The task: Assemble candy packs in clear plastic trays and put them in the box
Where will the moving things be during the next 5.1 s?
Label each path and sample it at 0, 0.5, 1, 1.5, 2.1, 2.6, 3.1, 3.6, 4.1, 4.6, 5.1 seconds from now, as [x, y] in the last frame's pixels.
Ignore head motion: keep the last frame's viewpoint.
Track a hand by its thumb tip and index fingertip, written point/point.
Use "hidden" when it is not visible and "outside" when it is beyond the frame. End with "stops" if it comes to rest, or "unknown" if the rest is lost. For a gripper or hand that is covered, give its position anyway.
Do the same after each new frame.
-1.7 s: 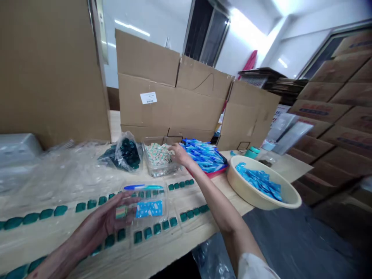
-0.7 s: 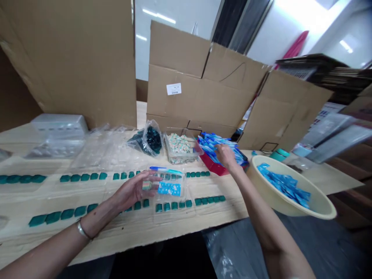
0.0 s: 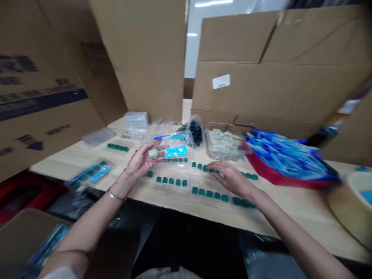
clear tray with blue pen and packet: [170, 150] [97, 212] [108, 209] [124, 183] [145, 189] [145, 190] [101, 171] [100, 174] [99, 171] stops
clear lid with green candies: [118, 147] [118, 147] [112, 148] [111, 146] [135, 186] [134, 184] [91, 167] [93, 171] [95, 166] stops
clear plastic tray: hidden hidden hidden hidden hidden hidden hidden hidden [154, 136] [170, 138] [203, 146]
left hand: [153, 146]/[160, 143] [49, 230]/[57, 216] [65, 219]/[70, 209] [81, 198]/[86, 191] [100, 196]/[116, 190] [100, 198]/[111, 190] [61, 180]/[62, 182] [68, 178]/[63, 179] [108, 167]/[108, 162] [150, 149]/[153, 142] [198, 146]/[196, 146]
right hand: [213, 173]/[206, 169] [122, 156]/[119, 154] [118, 151]/[114, 151] [117, 151]/[123, 151] [134, 173]/[137, 173] [133, 171]/[137, 167] [89, 154]/[93, 156] [96, 158]/[101, 158] [153, 148]/[149, 148] [179, 158]/[175, 160] [243, 150]/[238, 147]

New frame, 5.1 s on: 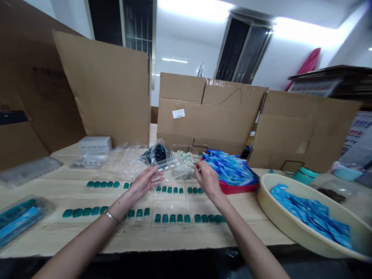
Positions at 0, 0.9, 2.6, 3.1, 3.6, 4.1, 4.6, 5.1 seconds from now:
clear plastic tray: [167, 168] [182, 199] [186, 203] [187, 201] [176, 193] [173, 190] [175, 191] [177, 187]
blue pen-shaped candy tube: hidden [211, 164] [190, 187] [186, 188] [170, 180] [172, 179] [174, 178] [176, 177]
blue patterned sachet: hidden hidden hidden [252, 180] [179, 183] [171, 177] [172, 177] [180, 190]
left hand: [159, 169]/[159, 169] [171, 185]/[174, 183] [176, 197]/[180, 192] [173, 196]/[177, 191] [172, 189]/[171, 181] [169, 186]/[170, 181] [169, 185]/[171, 182] [166, 181]/[164, 173]
right hand: [196, 168]/[193, 166] [212, 167]/[212, 165] unknown

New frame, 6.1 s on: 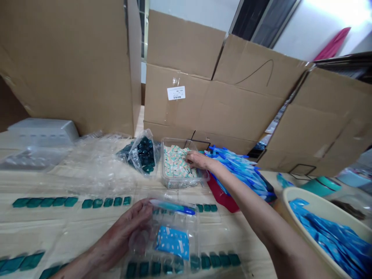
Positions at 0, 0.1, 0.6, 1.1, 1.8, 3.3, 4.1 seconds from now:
clear plastic tray: [166, 234] [165, 233] [166, 235] [166, 239] [165, 242] [165, 245] [164, 246]
blue pen-shaped candy tube: [173, 208] [174, 208] [174, 210] [174, 212] [174, 214] [174, 217] [174, 218]
blue patterned sachet: [173, 242] [172, 243] [172, 246] [172, 250] [171, 252] [170, 255] [170, 256]

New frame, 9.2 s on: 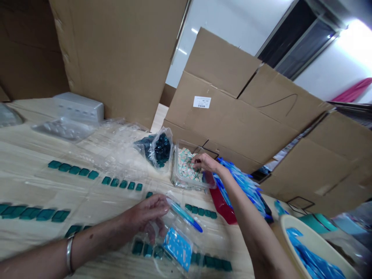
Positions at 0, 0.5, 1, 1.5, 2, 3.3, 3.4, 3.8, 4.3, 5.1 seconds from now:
clear plastic tray: [174, 238] [174, 238] [174, 237] [173, 239] [171, 238] [169, 214] [165, 209] [165, 213] [176, 215] hidden
blue pen-shaped candy tube: [185, 215] [185, 215] [185, 215] [185, 215] [183, 214] [166, 193] [168, 192] [166, 194] [183, 198] hidden
blue patterned sachet: [178, 248] [178, 248] [178, 248] [177, 249] [176, 247] [176, 227] [176, 226] [177, 226] [178, 224] hidden
small stack of pale round candies: [192, 164] [185, 164] [183, 165] [185, 165] [185, 165] [157, 211] [156, 210] [157, 213] [154, 207] hidden
left hand: [170, 207]/[172, 204] [170, 208]/[173, 204] [167, 207]/[172, 205] [168, 207]/[171, 205] [167, 207]/[170, 205] [160, 192]/[165, 192] [159, 191]/[164, 190] [160, 193]/[165, 192] [158, 186]/[165, 189] unknown
right hand: [192, 167]/[192, 166] [184, 170]/[183, 167] [186, 171]/[183, 168] [186, 172]/[183, 169] [185, 172]/[183, 169] [157, 218]/[160, 207] [154, 215]/[157, 209] [156, 211]/[155, 213] [195, 160]/[196, 153] outside/[5, 215]

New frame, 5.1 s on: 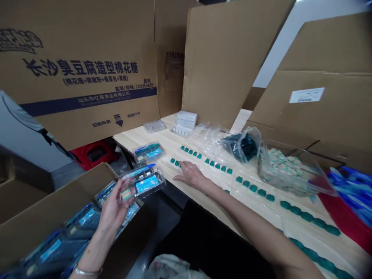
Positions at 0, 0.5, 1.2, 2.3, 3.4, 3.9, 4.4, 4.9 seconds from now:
clear plastic tray: [142, 183] [152, 187] [172, 187] [168, 186] [151, 158] [147, 151] [153, 148] [153, 148]
blue pen-shaped candy tube: [140, 171] [150, 176] [167, 176] [165, 176] [150, 147] [145, 145] [151, 144] [151, 144]
blue patterned sachet: [147, 184] [161, 186] hidden [178, 186] [159, 160] [152, 153] [156, 151] [156, 151]
small stack of pale round candies: [126, 195] [143, 197] hidden [162, 195] [140, 167] [141, 163] [142, 160] [143, 156]
clear lid with green candies: [181, 166] [187, 149] [175, 188] [180, 173] [151, 153] [146, 148] [152, 146] [152, 146]
left hand: [125, 183]/[129, 179] [141, 187]/[142, 182] [159, 184]/[163, 180] [149, 179]/[163, 178] [140, 161]/[143, 157] unknown
right hand: [175, 177]/[178, 163] [185, 153]/[188, 142] [181, 188]/[182, 185] [182, 167]/[177, 161] [164, 146]/[164, 145] [159, 145]/[158, 147] unknown

